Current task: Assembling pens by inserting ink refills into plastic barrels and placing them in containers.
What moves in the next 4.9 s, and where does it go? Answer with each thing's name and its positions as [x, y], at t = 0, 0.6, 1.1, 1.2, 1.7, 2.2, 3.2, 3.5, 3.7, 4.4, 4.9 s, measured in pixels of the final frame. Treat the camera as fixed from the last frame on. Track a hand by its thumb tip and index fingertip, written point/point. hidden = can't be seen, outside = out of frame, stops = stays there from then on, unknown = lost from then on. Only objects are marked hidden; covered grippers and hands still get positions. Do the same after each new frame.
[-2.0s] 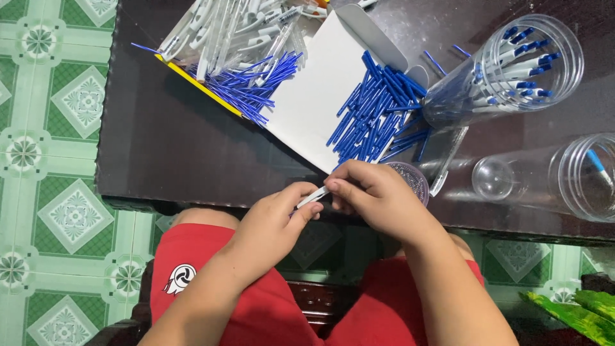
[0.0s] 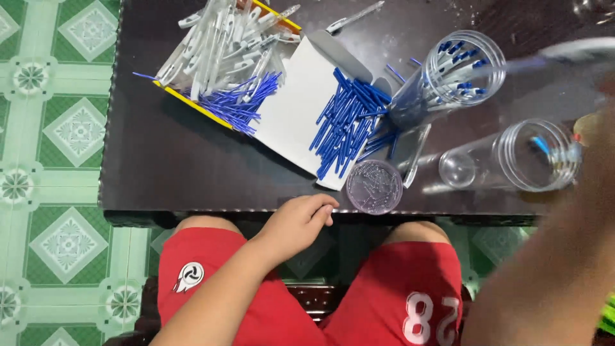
clear pen barrel with white clip: hidden hidden hidden hidden [186, 65] [275, 155] [303, 189] [300, 188] [308, 188] [313, 215] [303, 277]
thin blue ink refill: hidden hidden hidden hidden hidden hidden hidden hidden [260, 104] [418, 242] hidden
left hand: [327, 206]/[337, 205] [309, 199]/[316, 192] [206, 93]/[205, 90] [204, 80]/[200, 76] [206, 91]/[197, 76] [219, 163]/[216, 159] [311, 191]/[310, 185] [306, 188]/[311, 185] [310, 192]/[314, 185] [311, 221]/[323, 207] [300, 282]/[309, 265]
right hand: [599, 54]/[584, 82] [400, 135]/[401, 126] [355, 135]/[347, 126] [352, 134]/[345, 124] [352, 133]/[343, 123] [311, 167]/[308, 135] [256, 116]/[255, 105] [258, 117]/[251, 108] [271, 113]/[257, 94] [448, 190]/[470, 168] [372, 190]/[380, 186]

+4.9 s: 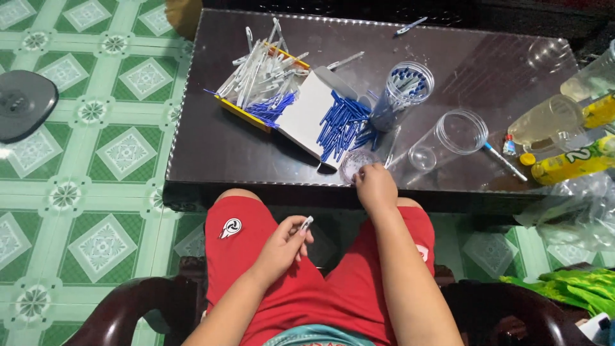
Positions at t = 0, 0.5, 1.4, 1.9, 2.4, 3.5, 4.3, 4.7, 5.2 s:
clear pen barrel with white clip: [304, 227] [288, 228] [306, 252] [301, 242] [322, 238] [329, 244] [327, 243] [323, 235] [318, 227]
thin blue ink refill: hidden hidden hidden [349, 225] hidden [348, 237] [346, 235] [337, 229] [327, 222]
left hand: [302, 230]/[308, 219] [285, 235]/[291, 226] [300, 262]/[313, 248] [306, 251]/[319, 243] [327, 237]/[334, 233] [331, 239]/[340, 239] [330, 245]/[340, 241] [321, 241]/[328, 239] [321, 225]/[329, 230]
right hand: [356, 175]/[362, 173] [356, 168]/[360, 172] [358, 167]/[356, 163] [337, 195]/[339, 196] [329, 224]/[332, 225] [405, 204]/[387, 209] [415, 209]/[388, 212] [323, 221]/[309, 216] [335, 152]/[322, 148]

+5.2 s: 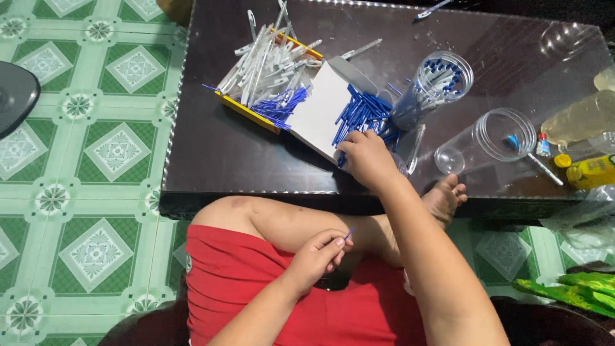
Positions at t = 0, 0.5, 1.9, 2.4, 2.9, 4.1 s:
clear pen barrel with white clip: [338, 241] [334, 233] [348, 251] [343, 244] [348, 239] [353, 243]
dark blue plastic pen tube: [342, 159] [356, 172] [365, 246] [359, 235] [362, 234] [366, 239]
left hand: [342, 239]/[350, 245] [336, 232]/[345, 236] [354, 252]/[362, 248] [345, 252]/[343, 260] [344, 244]/[347, 243] [349, 251]/[350, 251]
right hand: [354, 155]/[338, 151] [352, 178]/[350, 174] [369, 247]/[366, 240] [362, 235]/[358, 225] [364, 234]/[355, 227] [370, 239]/[363, 236]

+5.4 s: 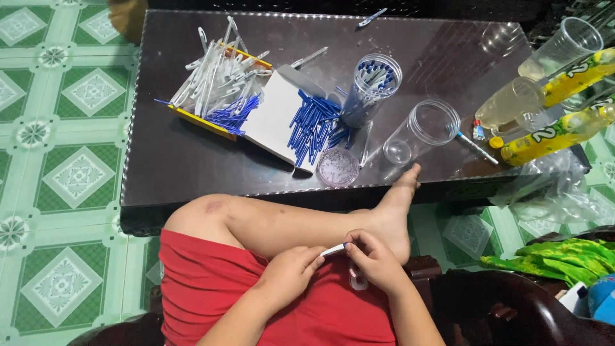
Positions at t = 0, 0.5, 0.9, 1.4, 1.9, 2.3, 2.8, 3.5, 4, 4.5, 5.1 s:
clear pen barrel with white clip: [332, 250] [328, 255] [331, 252] [346, 89] [330, 115] [323, 123] [326, 125] [348, 105] [379, 70] hidden hidden
dark blue plastic pen tube: [346, 245] hidden hidden hidden hidden hidden hidden [382, 96] [395, 62] hidden hidden
left hand: [324, 258]/[330, 257] [320, 263]/[322, 266] [319, 262]/[328, 242] [333, 97]/[340, 94] [313, 122]/[321, 113] [304, 129]/[314, 122] [300, 134]/[312, 119] [308, 122]/[311, 118] [284, 122]/[284, 122] [223, 108]/[225, 101] [211, 108]/[196, 110]
right hand: [346, 244]/[346, 247] [341, 248]/[345, 258] [350, 238]/[355, 259] [366, 86]/[366, 71] [349, 108]/[352, 103] [340, 115]/[338, 114] [343, 115]/[341, 115] [373, 94]/[373, 96] [385, 62]/[394, 60] [325, 116]/[323, 113] [316, 120]/[309, 116]

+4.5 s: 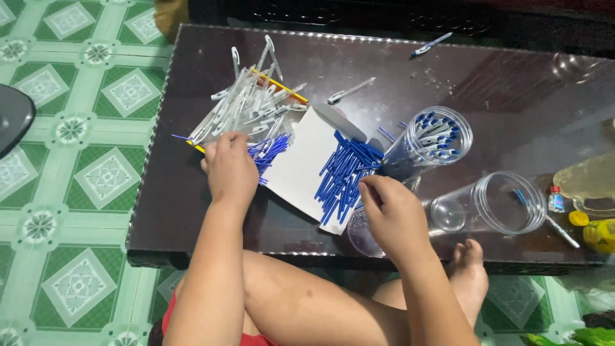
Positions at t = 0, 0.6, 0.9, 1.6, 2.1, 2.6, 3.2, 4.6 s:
clear pen barrel with white clip: hidden hidden hidden [328, 199] [356, 186] [399, 215] [362, 202] [351, 191]
thin blue ink refill: hidden hidden hidden hidden [265, 158] [346, 167] [352, 218] [335, 230]
left hand: [247, 151]/[250, 142] [234, 147]/[217, 148] [233, 148]/[219, 151] [296, 221]/[300, 216] [263, 167]/[264, 163] [348, 178]/[351, 159] [349, 196]/[365, 189] [348, 195]/[352, 181]
right hand: [363, 185]/[361, 180] [351, 194]/[343, 185] [349, 195]/[340, 184] [334, 198]/[322, 191] [358, 174]/[351, 169] [407, 207]/[403, 191] [362, 202]/[366, 197] [378, 238]/[369, 227]

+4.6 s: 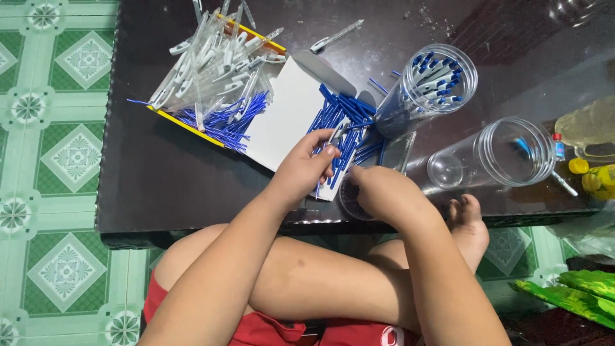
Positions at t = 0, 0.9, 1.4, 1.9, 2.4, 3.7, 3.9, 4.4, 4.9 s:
clear pen barrel with white clip: [333, 144] [358, 165] [356, 162] [351, 159] [361, 172] [344, 153] [333, 140] [327, 132] [329, 132]
thin blue ink refill: [319, 187] [311, 212] [310, 212] [379, 190] [468, 160] hidden hidden hidden hidden
left hand: [330, 148]/[334, 133] [360, 164]/[371, 162] [354, 161]/[369, 162] [346, 159]/[363, 158] [358, 174]/[369, 179] [340, 154]/[355, 145] [329, 142]/[345, 132] [323, 134]/[339, 123] [324, 134]/[339, 124]
right hand: [365, 193]/[356, 182] [380, 157]/[379, 155] [383, 153]/[364, 163] [359, 157]/[348, 147] [528, 155]/[530, 152] [355, 167]/[347, 154] [333, 183]/[329, 180] [325, 186]/[328, 184] [323, 186]/[323, 182]

